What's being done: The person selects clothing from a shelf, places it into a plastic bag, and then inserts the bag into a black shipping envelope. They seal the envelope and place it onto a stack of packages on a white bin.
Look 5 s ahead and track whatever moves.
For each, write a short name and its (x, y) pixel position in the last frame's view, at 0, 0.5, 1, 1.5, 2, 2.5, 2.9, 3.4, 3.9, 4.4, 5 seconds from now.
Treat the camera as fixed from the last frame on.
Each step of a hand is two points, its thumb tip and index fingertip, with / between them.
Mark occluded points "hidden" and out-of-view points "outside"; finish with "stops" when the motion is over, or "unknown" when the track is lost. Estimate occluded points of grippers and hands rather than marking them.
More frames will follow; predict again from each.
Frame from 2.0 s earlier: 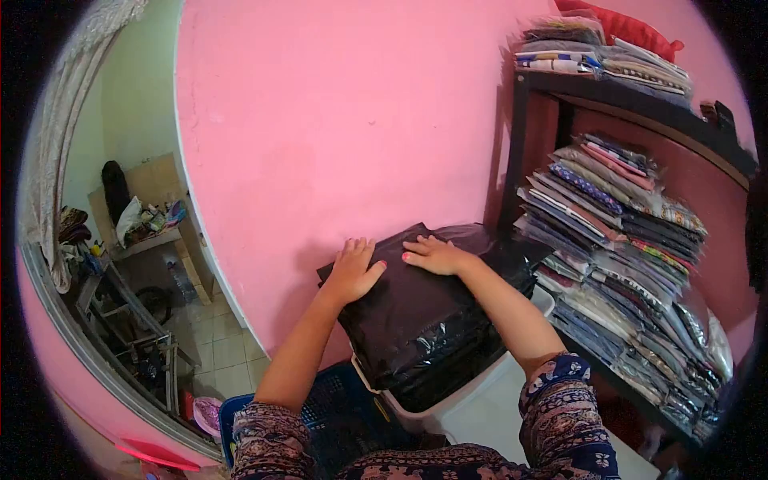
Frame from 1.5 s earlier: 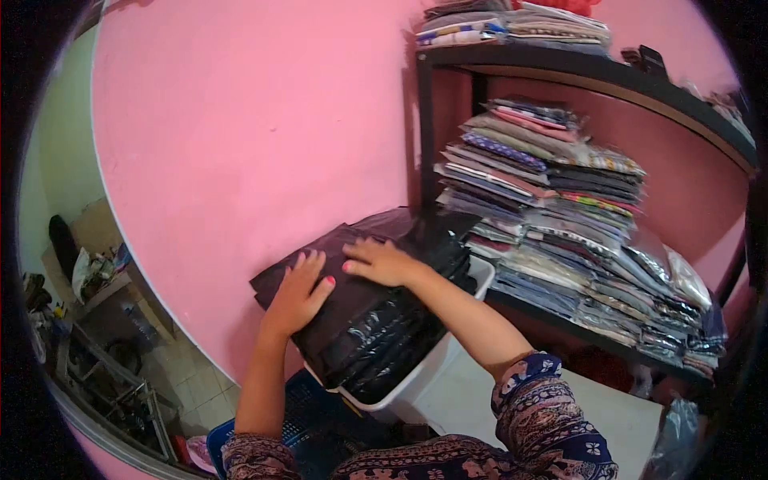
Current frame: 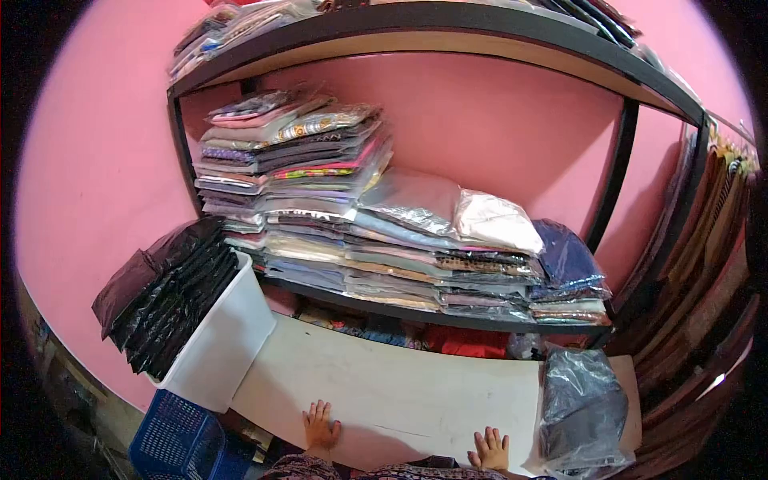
gray and blue garment in clear bag: (252, 104) (252, 104) (252, 104) (236, 107) (232, 133) (315, 384) (333, 393) (427, 425) (502, 425) stops
pink and checkered garment in clear bag: (250, 120) (250, 120) (250, 120) (238, 120) (231, 166) (293, 370) (311, 370) (359, 410) (390, 423) (400, 377) (391, 411)
left hand: (339, 423)/(327, 404) (337, 422)/(326, 404) (302, 420)/(299, 401) (275, 410)/(268, 391) (276, 414)/(272, 398) (273, 405)/(271, 392) (311, 400)/(308, 391) (338, 398)/(326, 389) (370, 408)/(369, 406) (353, 371)/(353, 358) (355, 429)/(353, 425)
right hand: (468, 454)/(480, 436) (469, 454)/(478, 434) (356, 335)/(355, 321) (237, 114)/(230, 101) (240, 167)/(234, 160) (332, 425)/(329, 418) (342, 434)/(340, 424) (464, 439)/(463, 438) (485, 441)/(500, 426) (451, 365)/(453, 361) (436, 427)/(443, 430)

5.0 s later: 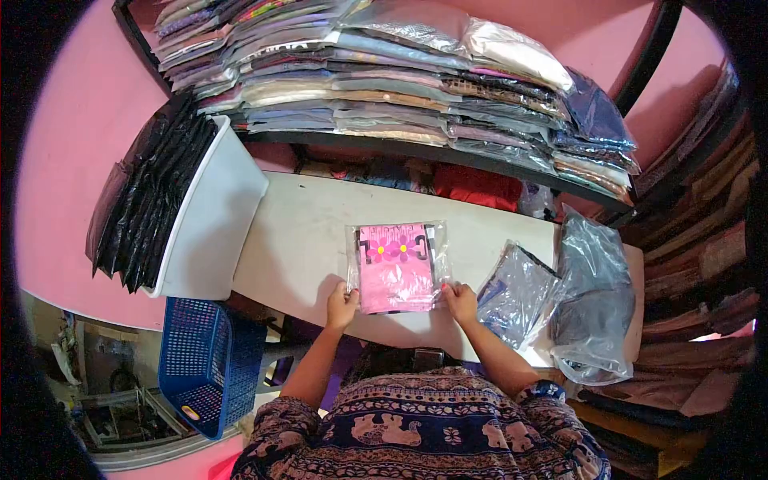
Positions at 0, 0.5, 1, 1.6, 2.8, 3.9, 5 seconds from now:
gray and blue garment in clear bag: (517, 295) (517, 295) (521, 265) (392, 272) (391, 259) (400, 212) (402, 257)
pink and checkered garment in clear bag: (395, 268) (399, 266) (401, 266) (402, 295) stops
left hand: (357, 291)/(355, 288) (399, 307)/(399, 281) (406, 311)/(414, 280) (365, 255)/(362, 250) (350, 268)/(355, 274) (346, 239)/(348, 237) (408, 289)/(417, 260)
right hand: (444, 287)/(452, 292) (459, 292)/(476, 279) (515, 276)/(514, 269) (398, 320)/(391, 299) (421, 293)/(418, 300) (405, 234)/(407, 227) (519, 352)/(517, 351)

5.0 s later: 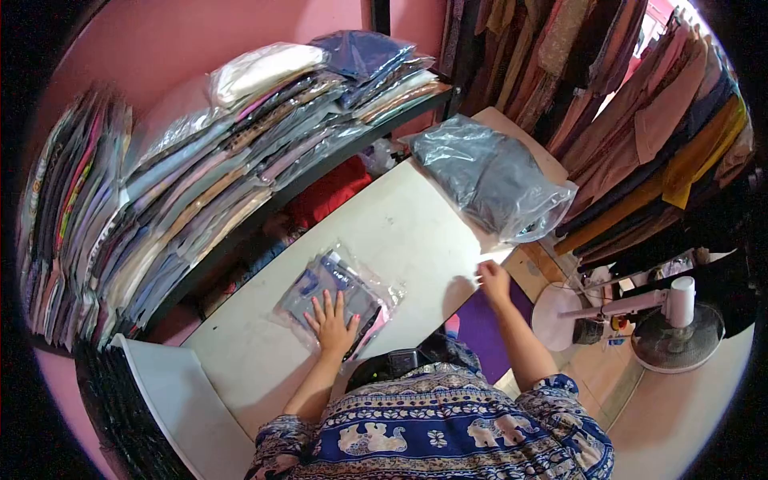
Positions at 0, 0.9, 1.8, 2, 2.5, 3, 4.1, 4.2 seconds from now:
gray and blue garment in clear bag: (329, 304) (329, 304) (329, 304) (329, 304) (411, 253) hidden (363, 283) (363, 283)
pink and checkered garment in clear bag: (373, 322) (373, 322) (373, 322) (373, 322) (426, 299) hidden hidden hidden
black shipping envelope: hidden hidden (550, 217) (579, 202) (528, 175) (430, 255) (271, 362) (288, 360)
left hand: (357, 318)/(339, 293) (367, 305)/(347, 300) (329, 321)/(291, 337) (354, 310)/(308, 318) (430, 266)/(385, 237) (430, 311)/(372, 265) (302, 411)/(287, 404) (303, 397)/(280, 398)
right hand: (480, 267)/(478, 268) (508, 196)/(511, 185) (565, 209)/(568, 207) (594, 166)/(599, 167) (508, 107)/(511, 111) (394, 213)/(389, 207) (298, 323)/(291, 316) (316, 298)/(308, 290)

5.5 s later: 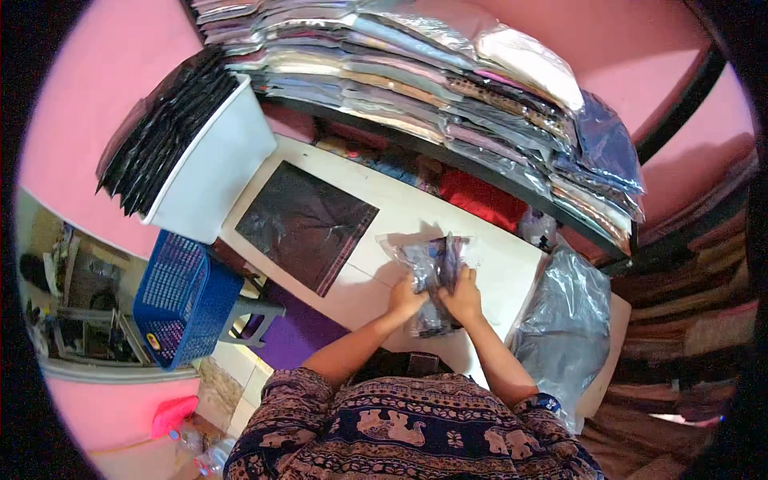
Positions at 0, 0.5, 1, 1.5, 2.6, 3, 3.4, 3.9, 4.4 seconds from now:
gray and blue garment in clear bag: (432, 278) (424, 278) (418, 271) (353, 248) (286, 253) (280, 257) (299, 263) (266, 237) hidden
pink and checkered garment in clear bag: (446, 286) (443, 315) (444, 313) (391, 290) (308, 271) (316, 277) (325, 284) (306, 269) hidden
black shipping envelope: (306, 227) (306, 227) (301, 223) (293, 221) (280, 197) (296, 213) (304, 217) (292, 233) (334, 193)
left hand: (430, 290)/(418, 277) (398, 294)/(398, 289) (333, 254)/(322, 245) (313, 238)/(311, 238) (289, 234)/(294, 224) (272, 272)/(271, 264) (286, 273)/(288, 266) (250, 251)/(263, 262) (253, 188)/(268, 207)
right hand: (444, 289)/(465, 270) (437, 305)/(446, 275) (442, 300)/(448, 275) (397, 281)/(390, 250) (307, 237)/(317, 236) (350, 263)/(352, 254) (351, 257)/(350, 250) (369, 241)/(370, 250) (432, 172)/(434, 190)

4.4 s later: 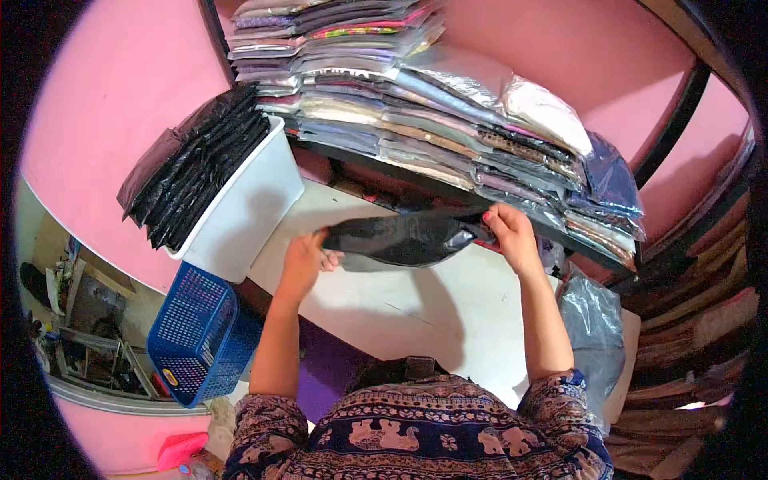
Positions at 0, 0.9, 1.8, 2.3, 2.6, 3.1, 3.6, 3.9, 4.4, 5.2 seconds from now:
black shipping envelope: (406, 238) (408, 290) (405, 284) (403, 283) (404, 286) (404, 292) (404, 286) (405, 289) (406, 290) (409, 294)
left hand: (319, 232)/(333, 250) (407, 302)/(395, 279) (401, 292)/(392, 273) (400, 266)/(393, 246) (400, 266)/(392, 246) (380, 264)/(361, 246) (392, 256)/(384, 239) (380, 256)/(367, 239) (398, 288)/(386, 267) (401, 329)/(392, 304)
right hand: (485, 219)/(488, 233) (416, 304)/(417, 278) (414, 294)/(418, 269) (408, 261)/(410, 242) unknown

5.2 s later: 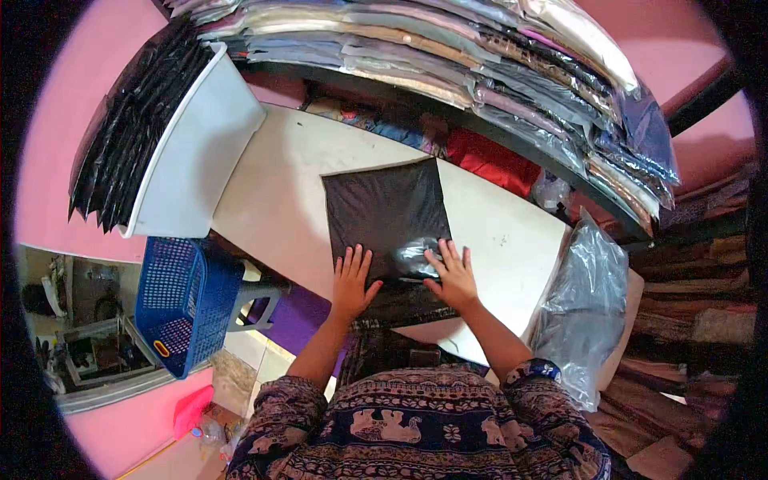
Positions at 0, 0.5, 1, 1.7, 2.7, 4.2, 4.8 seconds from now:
black shipping envelope: (389, 238) (392, 246) (389, 238) (387, 224) (387, 224) (298, 231) (94, 201)
left hand: (380, 281)/(367, 251) (332, 326)/(330, 303) (335, 315)/(338, 304) (335, 273)/(331, 270) (339, 265)/(326, 254) (234, 273)/(241, 256) (41, 290)/(38, 280)
right hand: (426, 281)/(428, 251) (477, 298)/(469, 283) (466, 301)/(448, 293) (450, 260)/(449, 258) (441, 245)/(447, 246) (334, 211)/(329, 203) (69, 127)/(70, 116)

